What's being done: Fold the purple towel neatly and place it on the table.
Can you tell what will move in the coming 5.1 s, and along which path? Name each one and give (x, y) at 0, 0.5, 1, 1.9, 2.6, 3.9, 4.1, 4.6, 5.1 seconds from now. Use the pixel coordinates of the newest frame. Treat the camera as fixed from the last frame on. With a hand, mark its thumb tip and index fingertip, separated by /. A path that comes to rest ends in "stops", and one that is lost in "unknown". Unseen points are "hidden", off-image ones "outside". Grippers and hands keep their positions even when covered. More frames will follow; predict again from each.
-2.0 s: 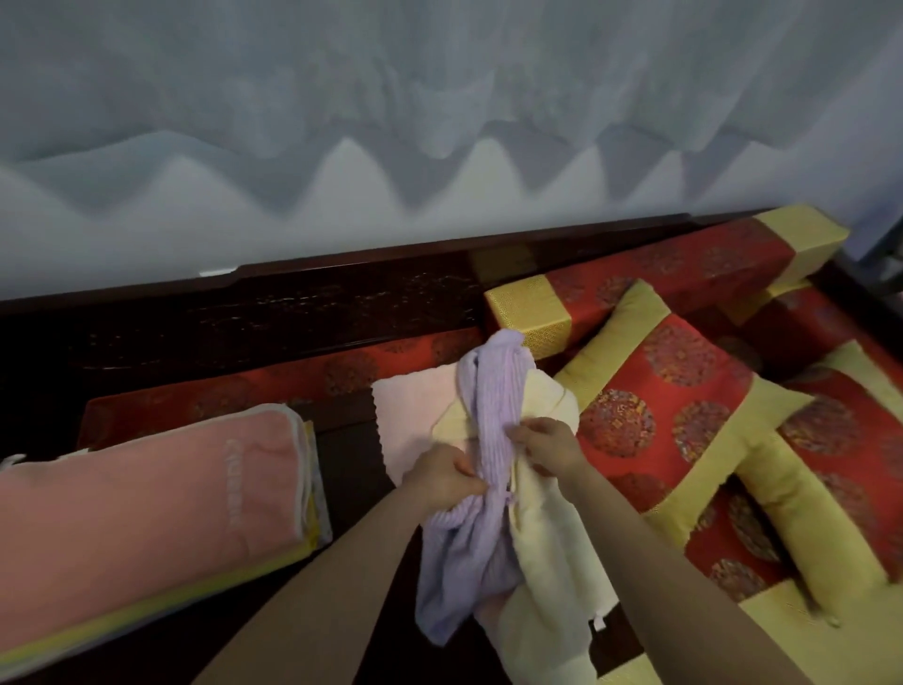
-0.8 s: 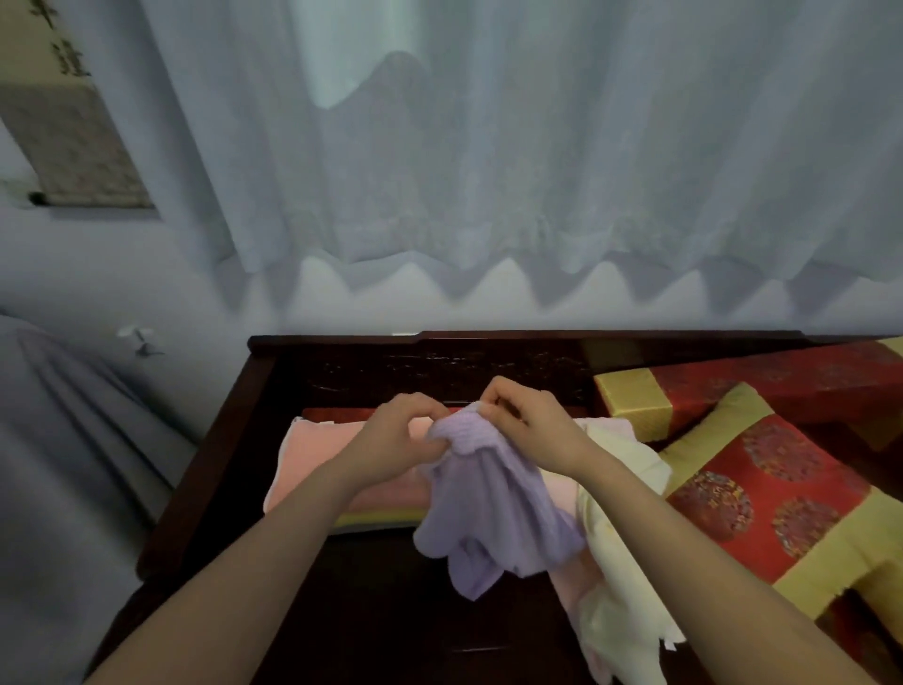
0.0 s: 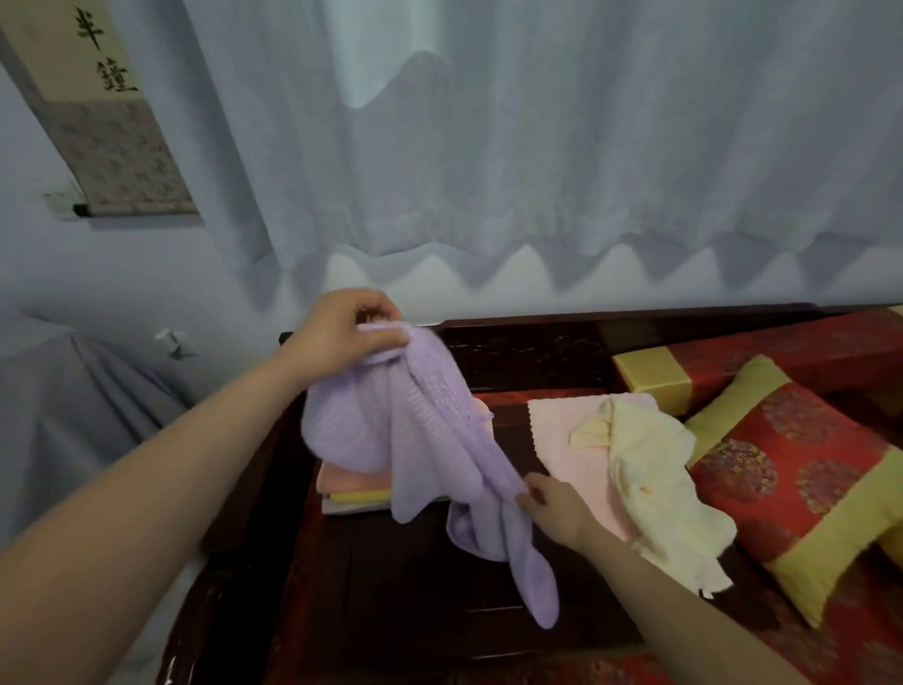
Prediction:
purple ribbed towel: (430, 441) (445, 499) (457, 498) (474, 490) (483, 485) (509, 384) (496, 375) (473, 411) (490, 431)
left hand: (409, 338)/(402, 329) (249, 416)/(232, 412) (397, 378)/(399, 371) (462, 411)/(466, 402) (486, 411)/(472, 412) (432, 403)/(402, 385) (401, 332)/(389, 327) (489, 357)/(480, 316) (511, 360)/(499, 366)
right hand: (519, 493)/(532, 505) (629, 500)/(645, 490) (554, 415)/(536, 401) (509, 413)/(519, 420) (492, 410)/(496, 404) (627, 272)/(640, 279) (626, 277)/(639, 283) (519, 330)/(528, 320) (504, 358)/(511, 349)

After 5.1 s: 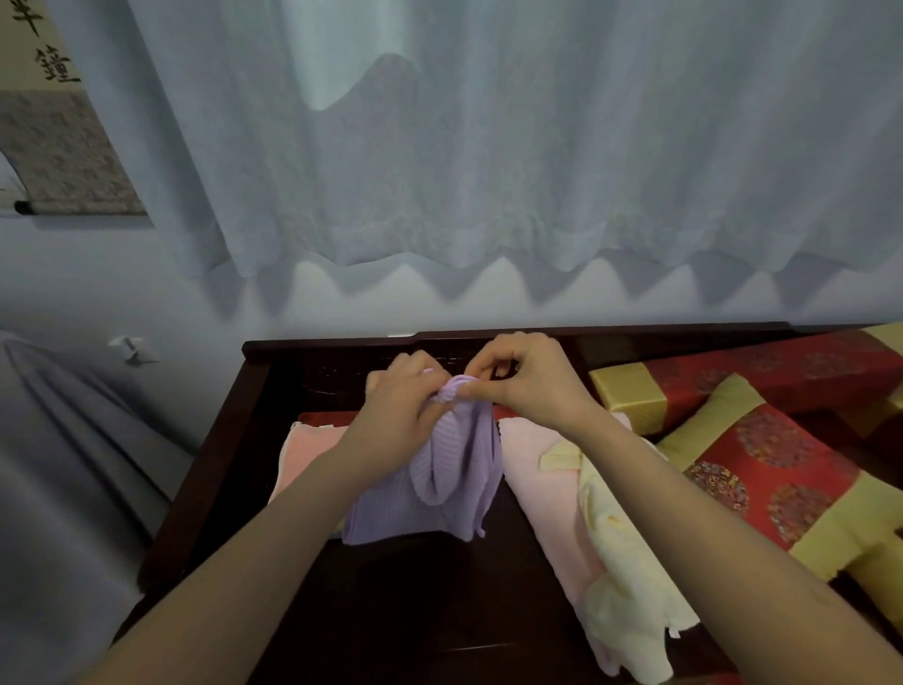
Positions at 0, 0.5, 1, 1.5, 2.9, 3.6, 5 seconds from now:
purple ribbed towel: (437, 473) (411, 459) (405, 459) (399, 454) (424, 378) (441, 548) (443, 586)
left hand: (462, 395)/(453, 397) (398, 383)/(415, 371) (409, 393)/(418, 370) (341, 364)/(342, 351) (310, 327)/(297, 319) (331, 567)/(330, 576) (384, 575)/(367, 558)
right hand: (455, 392)/(463, 382) (475, 525)/(486, 496) (458, 477)/(465, 484) (529, 454)/(526, 446) (543, 272)/(538, 278) (582, 511)/(584, 527) (523, 591)/(546, 576)

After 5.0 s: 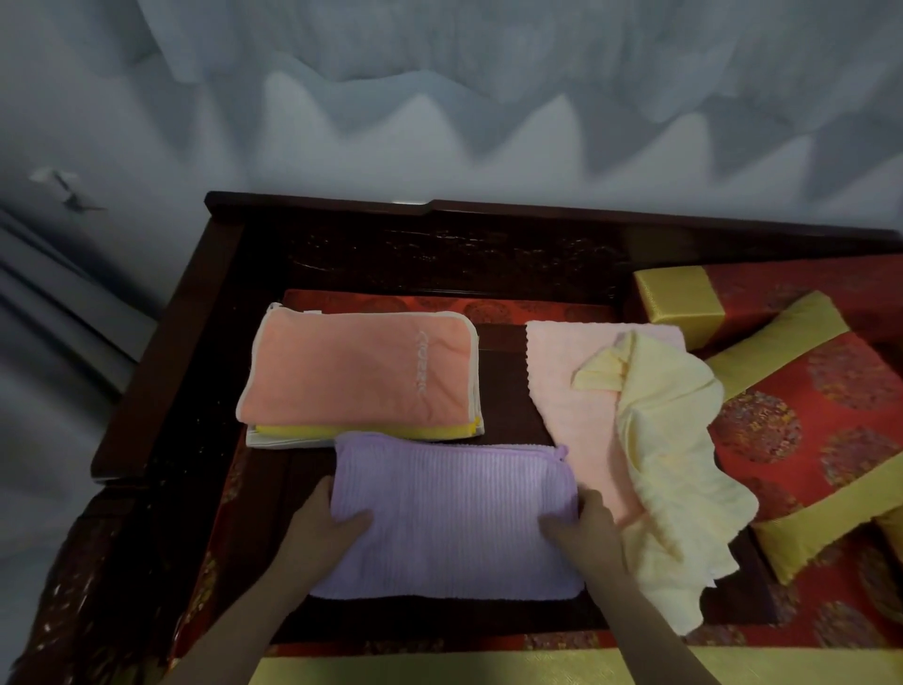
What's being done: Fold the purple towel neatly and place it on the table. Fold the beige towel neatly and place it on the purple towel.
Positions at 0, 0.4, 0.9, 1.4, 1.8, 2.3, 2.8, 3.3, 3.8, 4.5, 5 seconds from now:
purple ribbed towel: (451, 520) (423, 462) (358, 372) (347, 378) stops
beige towel: (674, 466) (674, 466) (674, 466) (674, 466) (635, 497) (634, 507) (661, 549) (539, 457) (498, 432) (481, 427) (489, 404)
left hand: (381, 507)/(360, 481) (347, 426)/(326, 386) (275, 375)/(247, 364) (410, 370)/(403, 348) (547, 474)/(540, 461) (583, 486)/(566, 484) (687, 390)/(694, 396) (558, 357)/(555, 345) (419, 495)/(385, 481) (393, 519)/(386, 493) (267, 211)/(282, 211)
right hand: (542, 524)/(567, 508) (531, 468)/(532, 445) (460, 367)/(471, 334) (617, 459)/(645, 426) (624, 545)/(597, 501) (603, 574)/(587, 514) (686, 434)/(682, 389) (563, 485)/(567, 451) (567, 513)/(574, 494) (636, 424)/(600, 413) (765, 238)/(768, 227)

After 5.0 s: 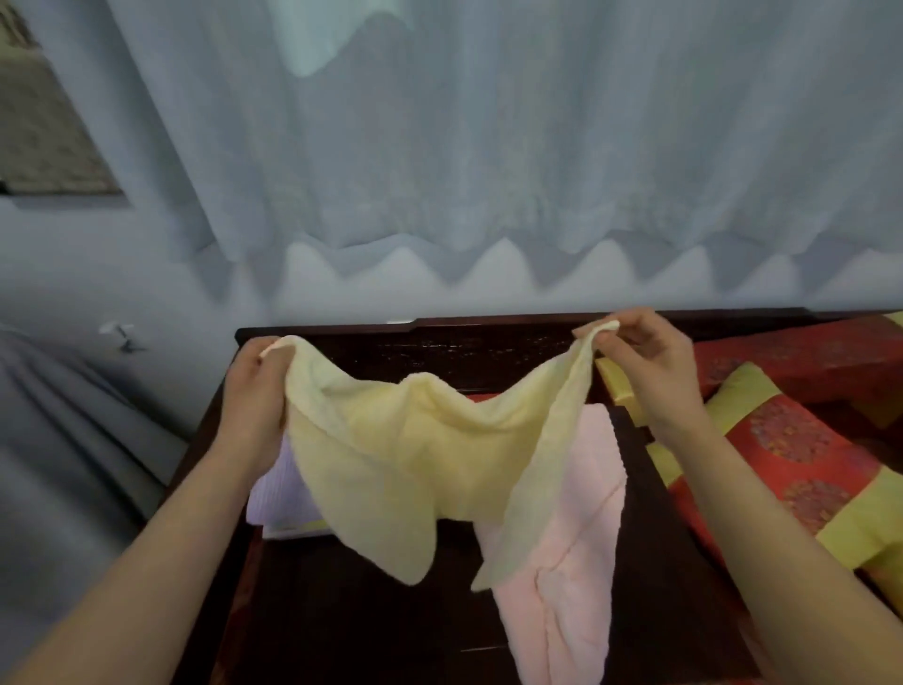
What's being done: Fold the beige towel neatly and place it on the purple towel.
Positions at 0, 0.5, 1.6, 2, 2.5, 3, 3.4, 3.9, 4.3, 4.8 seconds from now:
beige towel: (423, 452) (437, 509) (489, 474) (508, 458) (555, 436) (588, 465) (557, 436) (445, 339) (432, 431) (436, 436)
left hand: (291, 349)/(300, 349) (448, 415)/(456, 402) (394, 471)/(413, 457) (364, 488)/(371, 469) (462, 513)/(452, 457) (523, 442)/(516, 425) (429, 427)/(431, 429) (340, 249)/(337, 241) (470, 357)/(462, 303) (466, 349)/(434, 349)
right hand: (589, 338)/(588, 332) (455, 422)/(454, 411) (548, 335)/(557, 334) (575, 315)/(580, 317) (583, 307)/(590, 302) (605, 332)/(609, 322) (656, 317)/(670, 321) (630, 263)/(635, 276) (470, 315)/(485, 305) (543, 508)/(541, 503)

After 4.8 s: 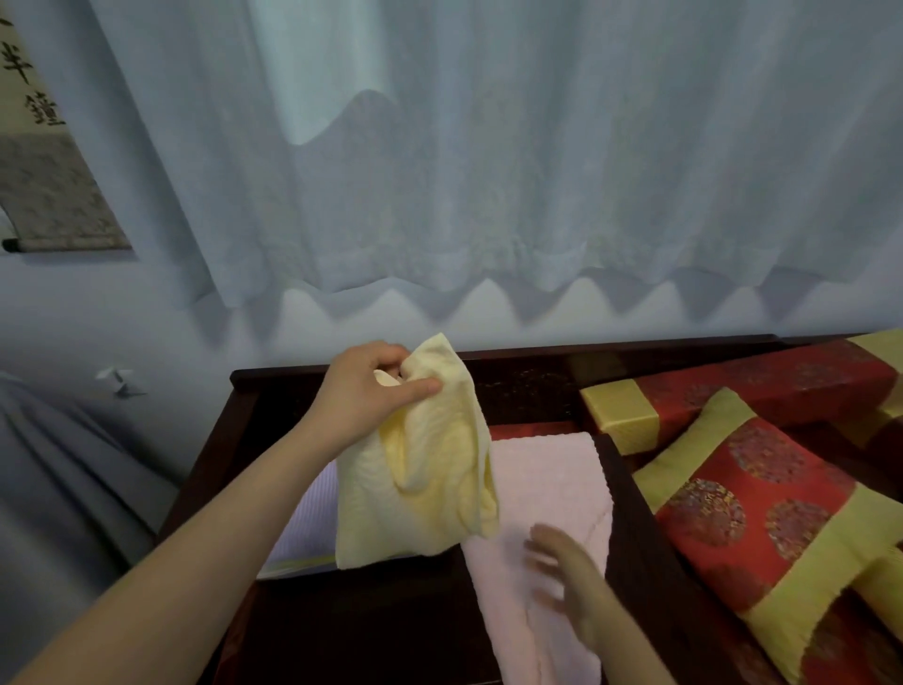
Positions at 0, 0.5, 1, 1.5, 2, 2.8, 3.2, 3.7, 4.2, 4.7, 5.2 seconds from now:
beige towel: (419, 463) (396, 446) (403, 484) (423, 530) (447, 521) (422, 606) (443, 680) (437, 662) (418, 641) (349, 490) (349, 498)
left hand: (445, 384)/(417, 386) (413, 357)/(388, 353) (367, 402)/(337, 408) (458, 482)/(436, 478) (412, 464)/(416, 421) (273, 662)/(296, 635) (334, 656)/(346, 657) (344, 633)/(314, 620) (324, 612)/(317, 610) (269, 468)/(264, 474) (266, 460)/(246, 452)
right hand: (527, 534)/(526, 530) (473, 489)/(458, 491) (548, 496)/(543, 479) (451, 461)/(453, 424) (473, 432)/(504, 439) (579, 557)/(587, 565) (539, 607)/(574, 622) (506, 597)/(516, 579) (502, 573)/(510, 565) (415, 444)/(417, 439) (451, 444)/(457, 434)

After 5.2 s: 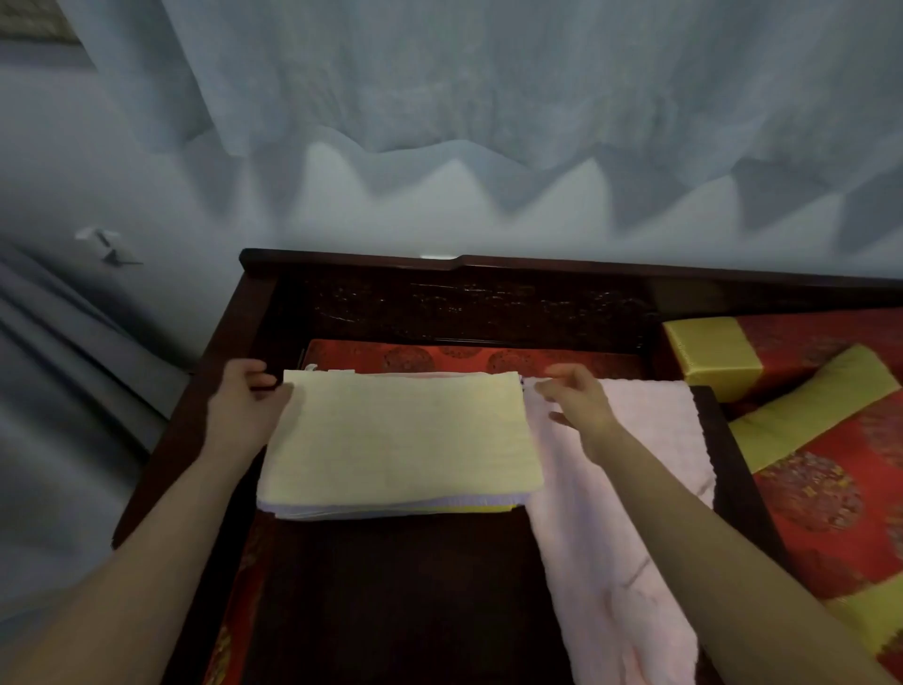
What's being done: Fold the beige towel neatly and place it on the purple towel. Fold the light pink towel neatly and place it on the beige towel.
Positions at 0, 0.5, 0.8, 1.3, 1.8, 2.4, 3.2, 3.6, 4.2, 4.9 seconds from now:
light pink scalloped towel: (618, 523) (624, 534) (623, 544) (642, 565) (649, 590) (631, 569) (650, 593) (643, 600) (636, 576) (650, 571)
left hand: (291, 384)/(263, 368) (592, 663)/(597, 623) (582, 659)/(589, 645) outside outside outside/(573, 678) (643, 629)/(599, 554) (579, 568)/(581, 571) (582, 442)/(564, 416) (560, 441)/(558, 417)
right hand: (538, 390)/(544, 376) (672, 631)/(626, 574) (686, 634)/(681, 616) (757, 532)/(728, 537) (741, 624)/(721, 630) (714, 539)/(722, 553) (699, 502)/(691, 512) (698, 503)/(692, 509) (712, 520)/(713, 534) (772, 484)/(783, 511)

